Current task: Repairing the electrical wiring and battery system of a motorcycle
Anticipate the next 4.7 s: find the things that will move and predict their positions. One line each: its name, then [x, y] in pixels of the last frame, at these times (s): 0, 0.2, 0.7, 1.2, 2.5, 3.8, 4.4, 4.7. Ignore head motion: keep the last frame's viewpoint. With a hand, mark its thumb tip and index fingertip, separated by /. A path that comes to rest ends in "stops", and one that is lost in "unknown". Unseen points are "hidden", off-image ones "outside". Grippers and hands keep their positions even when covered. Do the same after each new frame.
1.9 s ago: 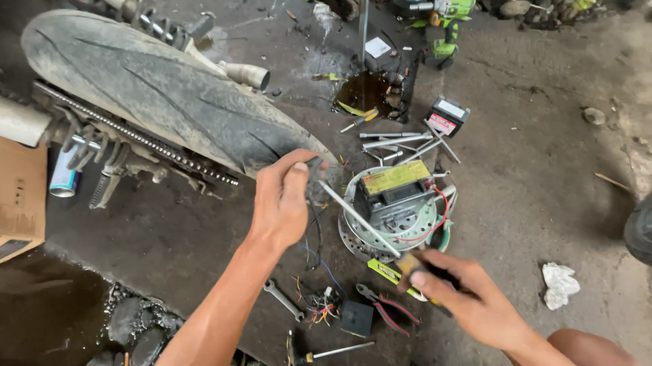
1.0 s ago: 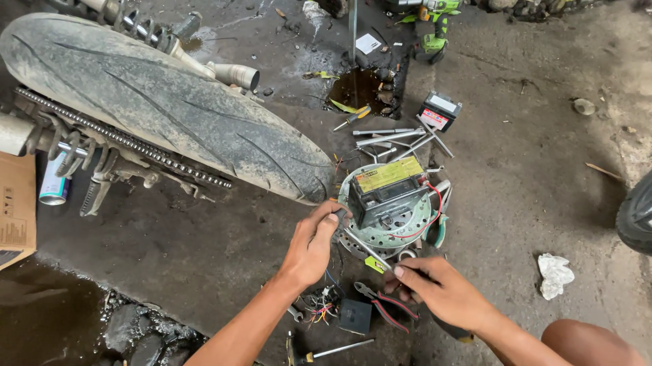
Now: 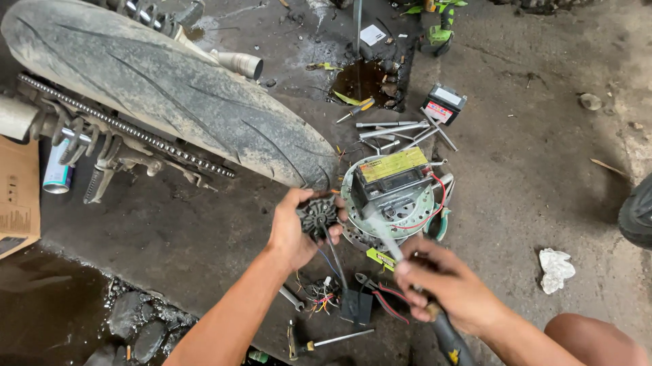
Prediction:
long screwdriver with black and yellow handle: [419, 289] [392, 340] [425, 284] [378, 283] [392, 302] [422, 270] [407, 274] [405, 270]
black finned LED headlight with wires: [318, 215] [309, 209] [306, 199] [296, 190] [300, 181] [367, 225] [366, 216] [355, 212]
left hand: [314, 194]/[341, 203] [302, 185]/[333, 198] [295, 176]/[328, 187] [292, 173]/[317, 179] [290, 166]/[327, 172] [399, 263]/[386, 191] [377, 211]/[370, 200] [367, 201]/[362, 193]
right hand: [396, 271]/[404, 272] [386, 318]/[365, 307] [431, 313]/[403, 264] [395, 305]/[369, 267] [429, 315]/[377, 294] [401, 267]/[394, 273] [395, 271]/[406, 272] [392, 259]/[394, 266]

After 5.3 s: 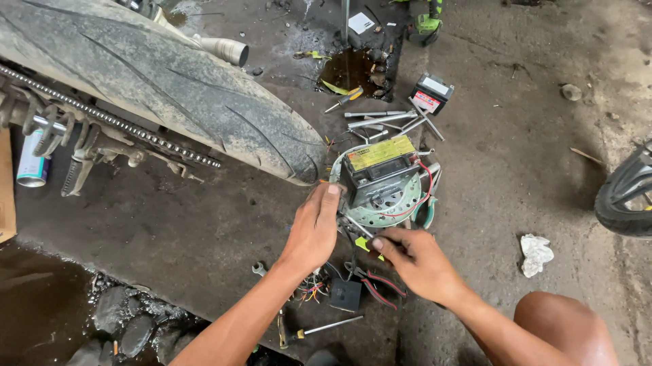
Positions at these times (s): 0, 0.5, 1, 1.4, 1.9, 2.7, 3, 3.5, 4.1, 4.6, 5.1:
long screwdriver with black and yellow handle: [385, 247] [385, 251] [383, 251] [379, 255] [409, 273] [392, 247] [373, 256] [368, 267] [366, 267] [383, 265] [394, 261]
black finned LED headlight with wires: [334, 205] [338, 210] [342, 213] [323, 209] [305, 196] [295, 171] [289, 169] [294, 171] [304, 178] [349, 214] [343, 210]
left hand: [329, 187]/[344, 196] [331, 193]/[348, 200] [337, 195]/[354, 206] [324, 191]/[334, 207] [304, 180]/[324, 186] [287, 143]/[318, 159] [281, 141]/[316, 154] [293, 143]/[322, 161] [303, 158]/[326, 176] [345, 195]/[355, 209] [341, 187]/[362, 202]
right hand: [375, 242]/[377, 253] [368, 250]/[378, 246] [359, 256]/[377, 243] [363, 254]/[373, 254] [381, 236]/[378, 247] [392, 274]/[374, 229] [386, 276]/[362, 236] [388, 282]/[357, 247] [376, 290]/[363, 253] [370, 254]/[374, 272] [376, 253]/[367, 259]

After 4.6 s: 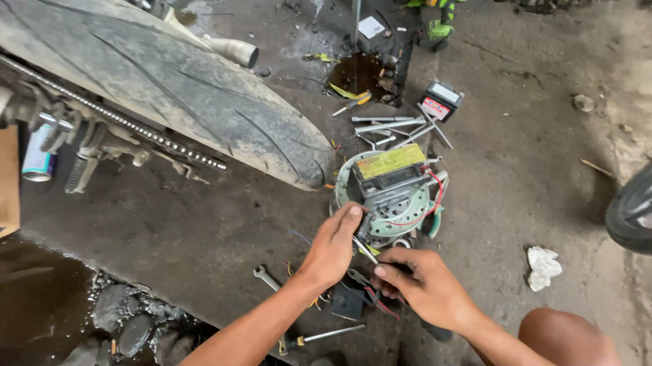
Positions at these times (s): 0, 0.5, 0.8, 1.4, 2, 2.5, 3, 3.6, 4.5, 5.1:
long screwdriver with black and yellow handle: [392, 279] [403, 275] [403, 280] [406, 264] [403, 263] [402, 263] [400, 261] [426, 280] [382, 302] [390, 303]
black finned LED headlight with wires: [359, 225] [352, 221] [357, 218] [351, 221] [351, 225] [350, 222] [337, 220] [310, 194] [328, 214] [331, 212]
left hand: [355, 205]/[365, 220] [350, 197]/[372, 213] [355, 197]/[372, 213] [357, 201]/[359, 216] [354, 206]/[361, 214] [355, 203]/[361, 211] [349, 221]/[341, 200] [317, 181]/[330, 183] [328, 178]/[357, 211] [333, 192]/[356, 210]
right hand: [378, 266]/[382, 286] [386, 266]/[375, 272] [385, 268]/[395, 289] [390, 263]/[402, 267] [384, 263]/[389, 257] [382, 261]/[381, 255] [383, 262]/[392, 257] [409, 266]/[380, 255] [382, 304]/[355, 263] [390, 302]/[358, 263]

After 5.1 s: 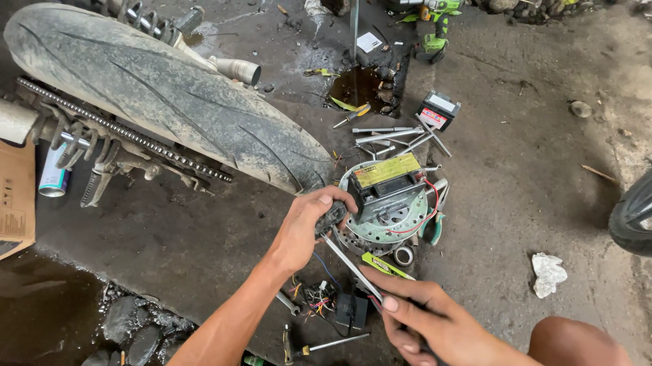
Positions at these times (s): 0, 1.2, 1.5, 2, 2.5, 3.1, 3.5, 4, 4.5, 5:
long screwdriver with black and yellow handle: [387, 305] [431, 270] [436, 265] [378, 293] [382, 293] [390, 299] [391, 293] [380, 297] [388, 273] [395, 277]
black finned LED headlight with wires: [329, 218] [311, 211] [312, 204] [304, 203] [309, 203] [318, 209] [319, 209] [299, 204] [309, 207] [320, 215]
left hand: [330, 198]/[353, 215] [308, 194]/[335, 204] [307, 185]/[336, 194] [300, 183]/[328, 192] [306, 183]/[331, 196] [313, 198]/[337, 208] [314, 192]/[335, 209] [299, 185]/[320, 196] [302, 188]/[321, 204] [312, 193]/[334, 205]
right hand: [387, 304]/[356, 267] [439, 273]/[405, 228] [439, 281]/[407, 224] [397, 320]/[369, 273] [407, 321]/[377, 275] [405, 332]/[380, 285] [405, 321]/[381, 283] [398, 292]/[362, 295] [381, 276]/[369, 275] [380, 277]/[390, 278]

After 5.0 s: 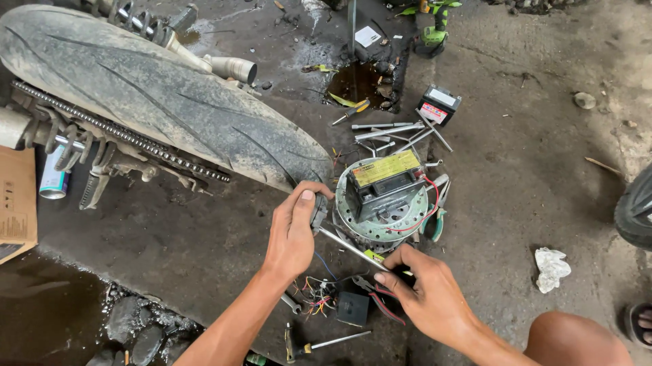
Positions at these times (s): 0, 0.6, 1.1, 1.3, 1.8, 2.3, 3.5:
black finned LED headlight with wires: [318, 213] [324, 221] [336, 220] [336, 222] [342, 230] [345, 233] [347, 233]
left hand: [308, 191]/[331, 203] [317, 202]/[340, 211] [325, 202]/[348, 208] [328, 203]/[348, 209] [336, 214]/[353, 221] [346, 215]/[360, 222] [321, 207]/[337, 208]
right hand: [380, 275]/[390, 276] [382, 272]/[389, 269] [384, 267]/[387, 260] [383, 268]/[387, 269] [374, 277]/[385, 273] [371, 269]/[389, 263] [364, 253]/[371, 233]

